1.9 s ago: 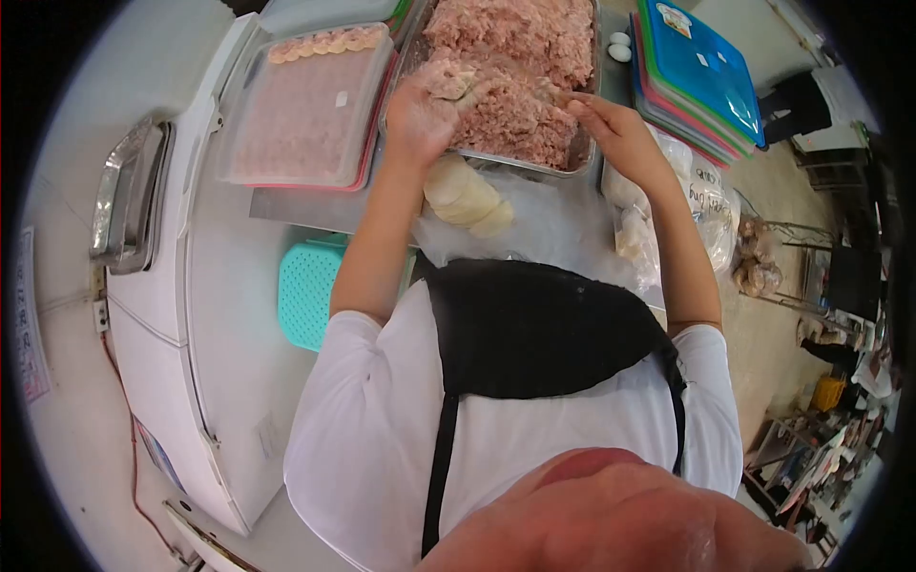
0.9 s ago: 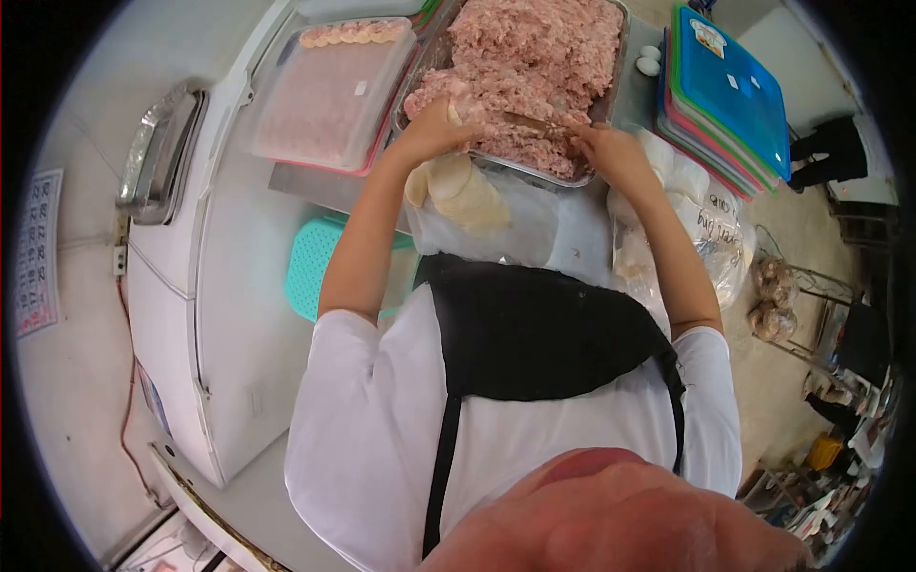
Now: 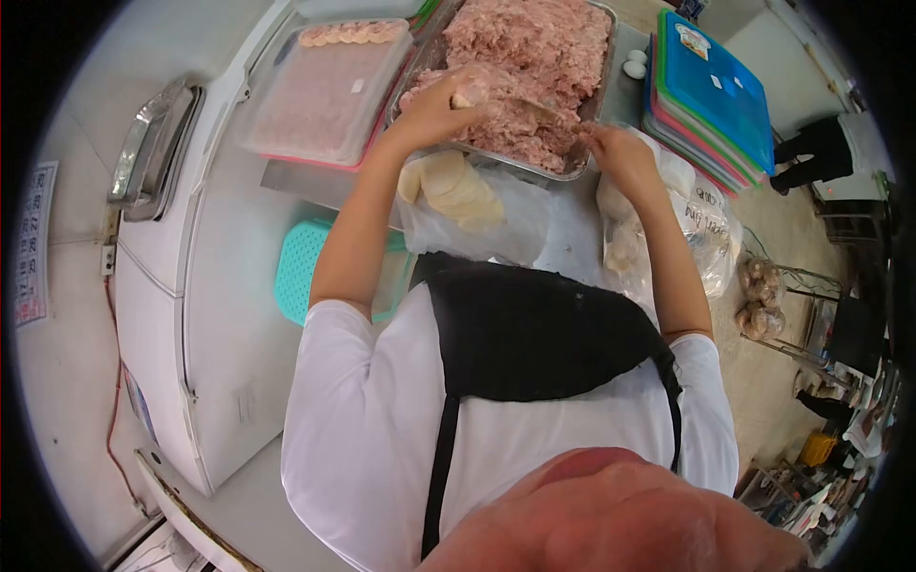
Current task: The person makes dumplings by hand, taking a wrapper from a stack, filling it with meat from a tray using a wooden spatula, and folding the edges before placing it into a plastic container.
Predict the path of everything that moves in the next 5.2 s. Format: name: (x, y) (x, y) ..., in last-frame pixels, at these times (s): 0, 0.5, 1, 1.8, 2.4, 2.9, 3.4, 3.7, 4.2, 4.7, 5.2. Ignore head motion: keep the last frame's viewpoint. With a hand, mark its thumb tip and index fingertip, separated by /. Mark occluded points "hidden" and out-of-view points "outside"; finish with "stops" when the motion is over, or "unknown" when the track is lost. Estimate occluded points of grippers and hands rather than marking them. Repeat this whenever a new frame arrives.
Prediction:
wooden spatula: (555, 117) (522, 110) (468, 103) (464, 141) (453, 131) (571, 147) (568, 149) (546, 163) (532, 157) (518, 151) (503, 145)
dumpling wrapper with meat filling: (469, 94) (467, 103) (413, 89) (287, 34) (287, 38) (296, 39) stops
dumpling wrapper with meat filling: hidden hidden hidden hidden hidden hidden hidden hidden (463, 173) (411, 172) (447, 162)
left hand: (488, 116)/(477, 79) (490, 128)/(487, 84) (437, 109)/(431, 77) (295, 37)/(285, 21) (292, 39)/(291, 31) (298, 37)/(295, 22) (442, 177)/(442, 165) (462, 208)/(462, 193) (466, 175)/(462, 161) (408, 187)/(406, 170) (446, 154)/(452, 144)
right hand: (587, 137)/(589, 133) (577, 140)/(575, 125) (515, 136)/(517, 119) (465, 174)/(476, 167) (455, 152)/(471, 146) (598, 159)/(613, 157) (592, 150)/(601, 152) (551, 173)/(560, 173) (531, 164)/(539, 160) (515, 155)/(530, 156) (509, 145)/(521, 153)

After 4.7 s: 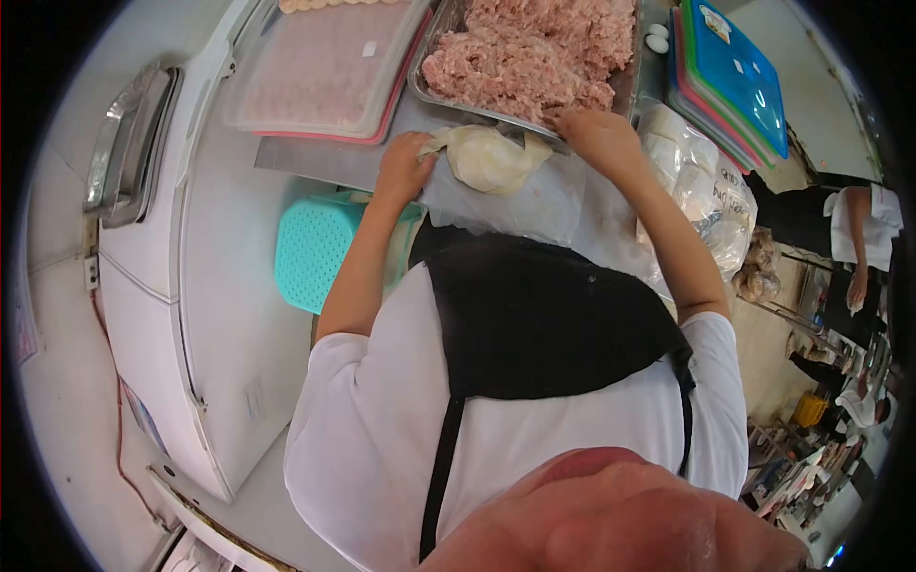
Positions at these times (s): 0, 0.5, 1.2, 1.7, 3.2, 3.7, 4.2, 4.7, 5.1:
wooden spatula: (560, 123) (545, 116) (542, 60) (599, 55) (423, 51) (460, 55) (577, 103) (592, 129) (592, 129)
dumpling wrapper with meat filling: (438, 142) (491, 133) (485, 44) (512, 34) (404, 35) (366, 15) outside stops
left hand: (435, 158)/(432, 139) (491, 124)/(494, 114) (445, 12)/(493, 13) (505, 22)/outside (411, 57)/(418, 27) (368, 39)/(374, 13) (409, 10)/outside (476, 70)/(485, 40) (524, 158)/(518, 144)
right hand: (561, 128)/(573, 128) (555, 117)/(563, 125) (585, 106)/(580, 87) (624, 79)/(619, 69) (474, 83)/(481, 61) (482, 92)/(498, 75) (596, 134)/(602, 130) (614, 138)/(616, 135) (608, 136)/(616, 134)

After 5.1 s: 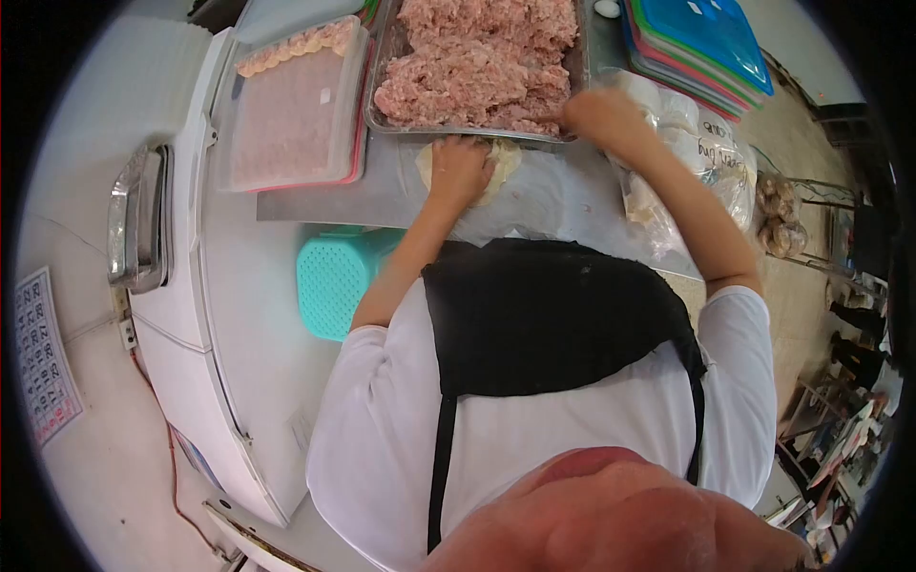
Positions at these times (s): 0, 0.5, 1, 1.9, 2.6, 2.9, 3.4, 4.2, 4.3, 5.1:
wooden spatula: (547, 119) (518, 116) (489, 115) (499, 54) (482, 93) (488, 91) (514, 85) (522, 72) (481, 101) (379, 105)
dumpling wrapper with meat filling: hidden (464, 163) (456, 166) (422, 68) (409, 81) (423, 76) (440, 72) (413, 85) (417, 91) (297, 103)
left hand: (492, 164)/(484, 151) (455, 160)/(457, 151) (446, 160)/(446, 152) (411, 56)/(427, 45) (352, 70)/(405, 50) (374, 52)/(415, 45) (470, 102)/(476, 68) (445, 103)/(431, 55) (449, 111)/(440, 67) (311, 121)/(312, 95)
right hand: (564, 121)/(574, 117) (549, 127)/(565, 126) (498, 123)/(514, 124) (508, 53)/(501, 75) (520, 108)/(515, 94) (525, 108)/(511, 89) (553, 104)/(538, 94) (560, 96)/(550, 87) (527, 113)/(519, 103) (404, 125)/(415, 108)

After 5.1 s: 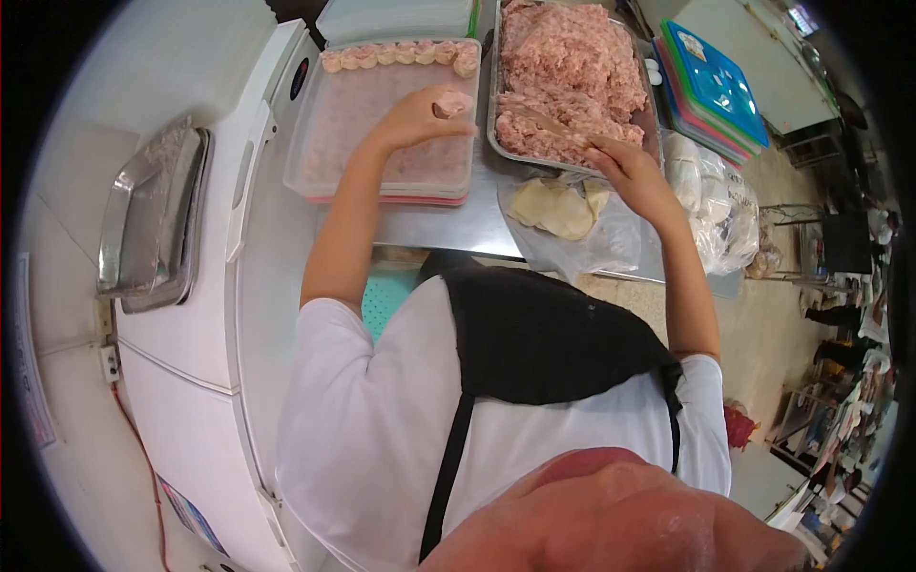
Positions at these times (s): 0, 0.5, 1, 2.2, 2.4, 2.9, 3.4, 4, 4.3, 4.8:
wooden spatula: (561, 132) (650, 173) (652, 163) (645, 166) (631, 172) (631, 94) (617, 122) (653, 133) (632, 144) (650, 135)
dumpling wrapper with meat filling: (451, 104) (448, 64) stops
dumpling wrapper with meat filling: hidden hidden hidden (566, 155) (558, 131) (582, 85) (561, 98) (610, 118) (583, 132) (583, 131)
left hand: (468, 127)/(459, 102) (452, 70)/(433, 30) (574, 144)/(574, 121) (561, 138)/(558, 130) (560, 124)/(553, 114) (558, 62)/(574, 67) (517, 59)/(555, 70) (636, 142)/(639, 106) (596, 149)/(585, 124) (618, 159)/(600, 111)
right hand: (594, 155)/(591, 143) (667, 207)/(662, 202) (668, 164)/(677, 166) (644, 165)/(650, 175) (636, 173)/(648, 178) (643, 111)/(634, 118) (655, 150)/(649, 134) (689, 161)/(673, 150) (663, 155)/(654, 142) (681, 159)/(669, 149)

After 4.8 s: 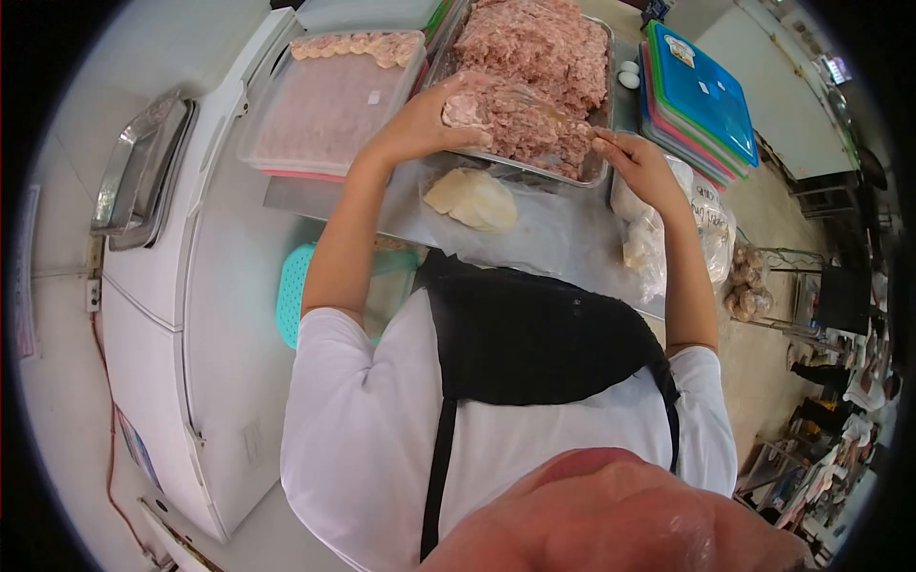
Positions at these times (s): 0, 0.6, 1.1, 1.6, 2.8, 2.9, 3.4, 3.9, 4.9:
wooden spatula: (564, 119) (414, 80) (497, 152) (561, 169) (550, 164) (556, 154) (535, 118) (540, 118) (570, 131)
dumpling wrapper with meat filling: (464, 110) (358, 98) (347, 81) (372, 54) stops
dumpling wrapper with meat filling: hidden hidden hidden hidden (497, 186) (491, 173) (479, 94) (471, 100) (480, 106)
left hand: (492, 137)/(490, 90) (373, 113)/(374, 80) (346, 95)/(349, 73) (376, 61)/(368, 24) (497, 177)/(497, 172) (488, 157)/(491, 151) (427, 71)/(480, 62) (459, 77)/(478, 77) (457, 79)/(479, 76)
right hand: (598, 145)/(591, 137) (455, 101)/(459, 92) (517, 182)/(526, 170) (577, 206)/(581, 199) (565, 167)/(572, 172) (571, 157)/(578, 167) (560, 135)/(556, 124) (544, 145)/(549, 135) (578, 153)/(578, 143)

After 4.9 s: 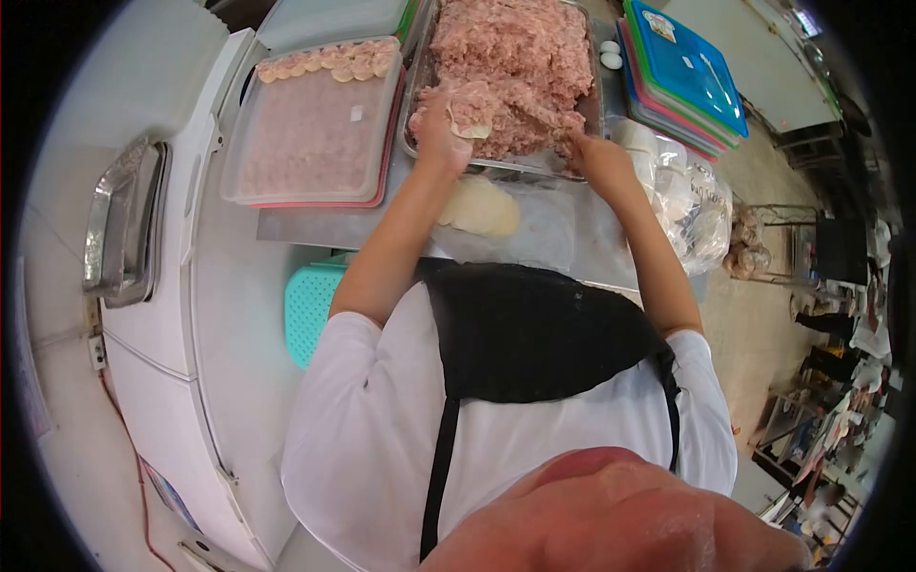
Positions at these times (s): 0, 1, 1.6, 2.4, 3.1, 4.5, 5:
wooden spatula: (564, 126) (565, 127) (546, 128) (409, 98) (555, 162) (575, 163) (540, 86)
dumpling wrapper with meat filling: (471, 113) (518, 109) (477, 107) (339, 125) (322, 73) stops
round dumpling wrapper: hidden hidden hidden hidden hidden (476, 184) (501, 91)
left hand: (444, 87)/(466, 80) (536, 140)/(528, 100) (495, 128)/(483, 101) (366, 145)/(365, 119) (328, 76)/(312, 49) (465, 176)/(466, 170) (446, 62)/(498, 60)
right hand: (575, 148)/(573, 138) (601, 149)/(587, 141) (578, 143)/(574, 129) (439, 138)/(442, 121) (569, 195)/(569, 194) (589, 168)/(600, 172) (556, 105)/(536, 110)

